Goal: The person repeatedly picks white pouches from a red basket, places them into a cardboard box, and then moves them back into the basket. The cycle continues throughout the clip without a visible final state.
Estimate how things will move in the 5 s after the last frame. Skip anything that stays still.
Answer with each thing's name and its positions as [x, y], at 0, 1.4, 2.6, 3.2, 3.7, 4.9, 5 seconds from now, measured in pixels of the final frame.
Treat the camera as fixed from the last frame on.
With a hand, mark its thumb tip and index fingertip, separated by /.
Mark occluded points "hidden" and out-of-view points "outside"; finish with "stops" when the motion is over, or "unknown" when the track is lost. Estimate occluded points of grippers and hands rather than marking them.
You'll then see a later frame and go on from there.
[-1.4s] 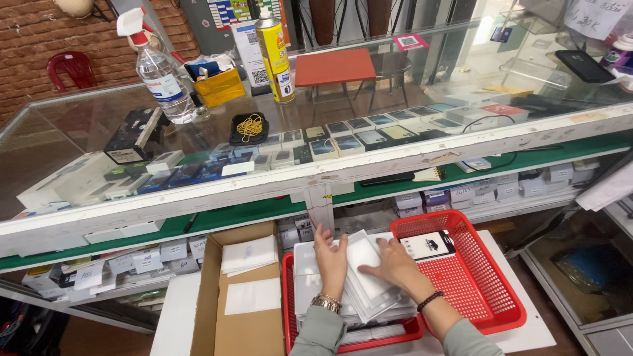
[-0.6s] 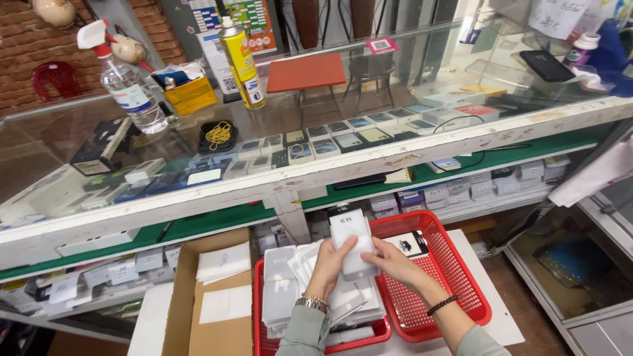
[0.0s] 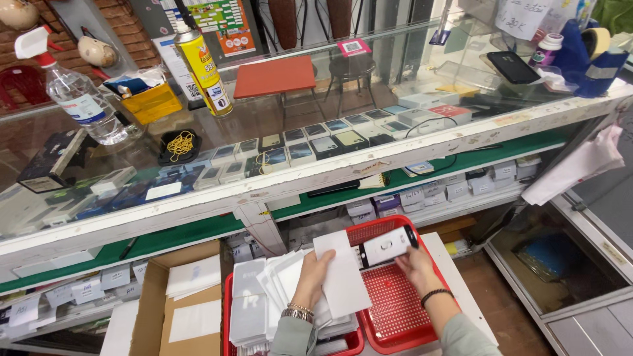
white foam pouch: [341, 274] [197, 302] [188, 273] [183, 276] [183, 276] hidden hidden
white foam pouch: [196, 320] [169, 314] [176, 281] hidden hidden hidden hidden
white foam pouch: [315, 291] [315, 291] [319, 293] [300, 264] [314, 278] [188, 273] [186, 272]
black-edged screen protector: [315, 291] [315, 291] [320, 294] [300, 264] [314, 268] [367, 251] [367, 251]
left hand: [336, 248]/[340, 247] [185, 303]/[181, 315] [186, 257]/[168, 286] [284, 243]/[290, 238] [315, 264]/[320, 261] [163, 274]/[161, 275] [161, 273]/[160, 275]
right hand: [402, 235]/[401, 229] [264, 232]/[258, 230] [296, 257]/[306, 244] [301, 267]/[299, 259] [319, 248]/[314, 243] [328, 216]/[324, 209] [312, 223]/[304, 220]

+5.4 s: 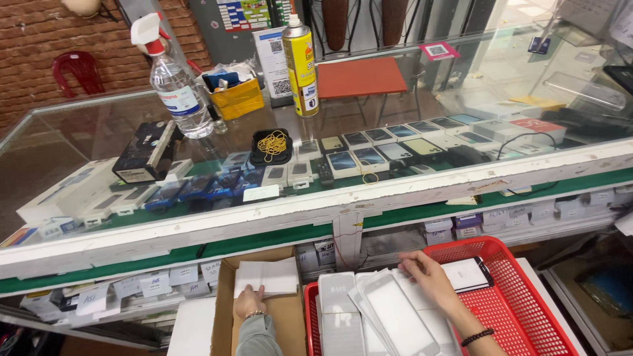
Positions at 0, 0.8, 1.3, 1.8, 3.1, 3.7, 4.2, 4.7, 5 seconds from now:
white foam pouch: [399, 314] [401, 289] [393, 273] [406, 315] [267, 284] stops
black-edged screen protector: [399, 314] [402, 290] [392, 264] [481, 250] [473, 282] stops
white foam pouch: hidden hidden hidden hidden [373, 313] [374, 301] [371, 269] [393, 297] [412, 304]
black-edged screen protector: hidden hidden hidden hidden [373, 313] [374, 301] [370, 269] [392, 299] [410, 297]
left hand: [243, 272]/[251, 276] [390, 263]/[353, 243] [390, 253]/[395, 253] [414, 281]/[415, 284] [249, 284]/[250, 291] [342, 264]/[326, 248] [368, 246]/[373, 244] [403, 278]/[400, 287] [425, 286]/[422, 291]
right hand: [401, 260]/[396, 256] [399, 274]/[395, 267] [402, 292]/[393, 285] [507, 233]/[499, 231] [458, 255]/[447, 250] [383, 299]/[387, 270] [388, 296]/[377, 283] [406, 254]/[399, 255] [425, 252]/[422, 259]

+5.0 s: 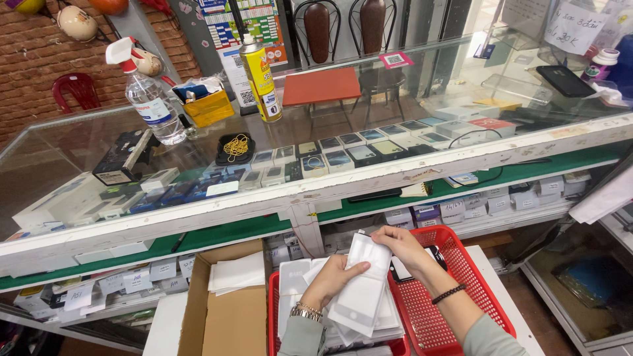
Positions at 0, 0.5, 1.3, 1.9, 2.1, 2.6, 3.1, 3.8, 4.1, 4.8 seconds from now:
white foam pouch: [361, 283] [381, 276] [308, 255] [242, 269] stops
black-edged screen protector: [361, 278] [402, 230] [412, 258] [417, 261] [417, 261] [417, 261] [417, 261] [417, 261] hidden hidden
white foam pouch: [344, 303] [344, 303] [344, 303] [344, 303] [344, 303] [336, 293] [355, 274] [357, 272] [377, 287] [366, 270]
black-edged screen protector: [344, 303] [344, 303] [344, 303] [344, 303] [344, 303] [336, 293] [355, 274] [355, 264] [386, 262] [415, 257]
left hand: [369, 265]/[370, 271] [381, 257]/[385, 260] [301, 249]/[302, 246] [229, 261]/[224, 269] [228, 256]/[225, 265] [298, 238]/[288, 227] [319, 256]/[306, 244] [359, 252]/[363, 254] [390, 274]/[389, 277] [358, 269]/[359, 259]
right hand: [370, 234]/[368, 241] [414, 228]/[404, 226] [412, 229]/[412, 232] [337, 231]/[329, 232] [338, 235]/[330, 235] [335, 286]/[345, 246] [342, 264]/[350, 251] [372, 259]/[367, 250] [401, 226]/[394, 226] [434, 239]/[429, 237]

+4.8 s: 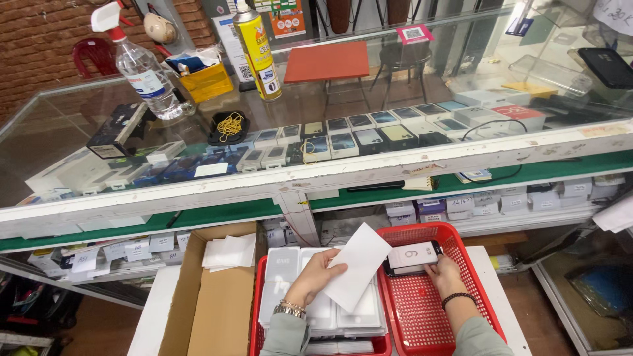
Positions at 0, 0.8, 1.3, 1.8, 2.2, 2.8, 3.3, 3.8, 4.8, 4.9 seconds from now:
white foam pouch: [356, 267] [225, 257] [240, 245] [227, 249] stops
bundle of sleeved screen protectors: [360, 302] [360, 302] [360, 302] [360, 302] [357, 290] [357, 285] [337, 289] [300, 276] [310, 262] [317, 261]
yellow rubber band: hidden [352, 284] [352, 284] [352, 284] [352, 284] [356, 281] [336, 281] [311, 289] [327, 175] hidden
left hand: [349, 265]/[352, 253] [219, 254]/[221, 255] [240, 242]/[241, 249] [232, 241]/[209, 264] [326, 263]/[325, 245] [347, 278]/[332, 248] [331, 251]/[357, 261] [297, 234]/[322, 238] [312, 246]/[324, 244] [323, 247]/[329, 242]
right hand: [436, 239]/[431, 236] [320, 240]/[313, 239] [337, 249]/[332, 248] [336, 255]/[342, 248] [358, 266]/[384, 237] [360, 266]/[374, 243] [340, 281]/[346, 273] [316, 288]/[323, 288] [335, 171]/[333, 169] [333, 233]/[341, 217]

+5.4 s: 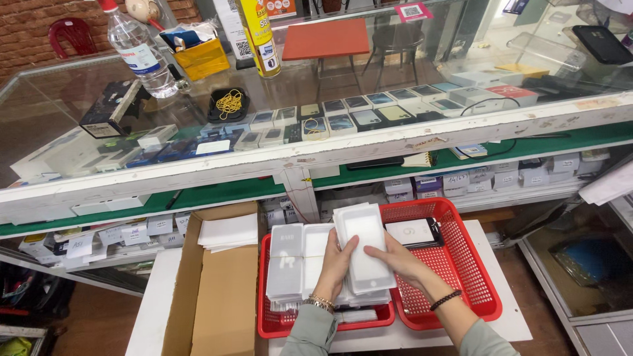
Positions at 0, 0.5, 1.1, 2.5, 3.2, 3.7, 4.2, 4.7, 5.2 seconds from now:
bundle of sleeved screen protectors: [364, 247] [363, 254] [369, 282] stops
white foam pouch: hidden [363, 254] [353, 247] [353, 273] [217, 254] [231, 280] [217, 287] stops
black-edged screen protector: hidden [362, 253] [352, 246] [426, 212] [408, 231] [415, 233] stops
white foam pouch: hidden hidden hidden hidden [363, 255] [368, 258] [359, 246] [359, 251] [348, 271]
black-edged screen protector: hidden hidden hidden hidden [363, 255] [368, 258] [358, 246] [356, 242] [416, 202]
left hand: [359, 236]/[346, 221] [355, 245]/[336, 220] [345, 219]/[349, 218] [367, 253]/[360, 250] [194, 261]/[196, 263] [225, 274]/[204, 296] [351, 211]/[356, 209] [358, 225]/[362, 226] [363, 245]/[364, 246]
right hand: [364, 248]/[366, 230] [367, 249]/[377, 238] [366, 259]/[361, 250] [459, 202]/[451, 203] [413, 214]/[419, 210] [358, 247]/[383, 232] [357, 237]/[358, 231] [366, 231]/[368, 222] [444, 183]/[437, 187]

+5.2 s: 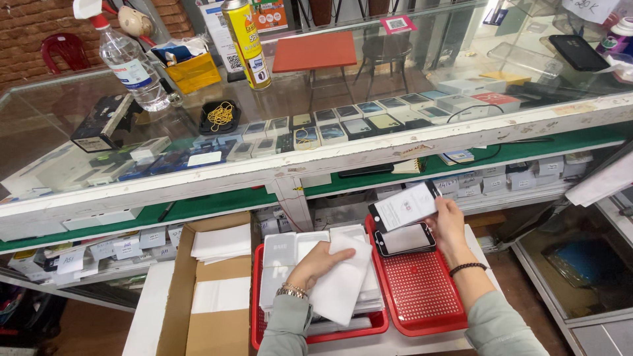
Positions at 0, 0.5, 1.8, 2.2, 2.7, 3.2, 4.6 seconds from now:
white foam pouch: [341, 278] [340, 266] [227, 302] [227, 302] [227, 302] [227, 302] hidden
black-edged screen protector: [405, 207] [401, 236] [405, 242] [405, 242] [405, 242] hidden hidden
white foam pouch: hidden hidden [354, 249] [347, 240] [355, 286] [324, 246] [227, 300]
black-edged screen protector: hidden hidden [352, 250] [342, 232] [414, 203] [403, 237] [403, 242]
white foam pouch: hidden hidden hidden hidden hidden [358, 271] [351, 246]
black-edged screen protector: hidden hidden hidden hidden hidden [358, 271] [349, 235]
left hand: [355, 251]/[356, 252] [335, 261]/[332, 243] [303, 229]/[291, 214] [344, 224]/[350, 222] [372, 257]/[373, 258] [309, 228]/[303, 222] [349, 224]/[355, 226]
right hand: [432, 187]/[426, 192] [422, 218]/[418, 221] [356, 243]/[360, 238] [360, 253]/[353, 244] [425, 197]/[419, 197] [408, 224]/[405, 229] [358, 262]/[354, 255]

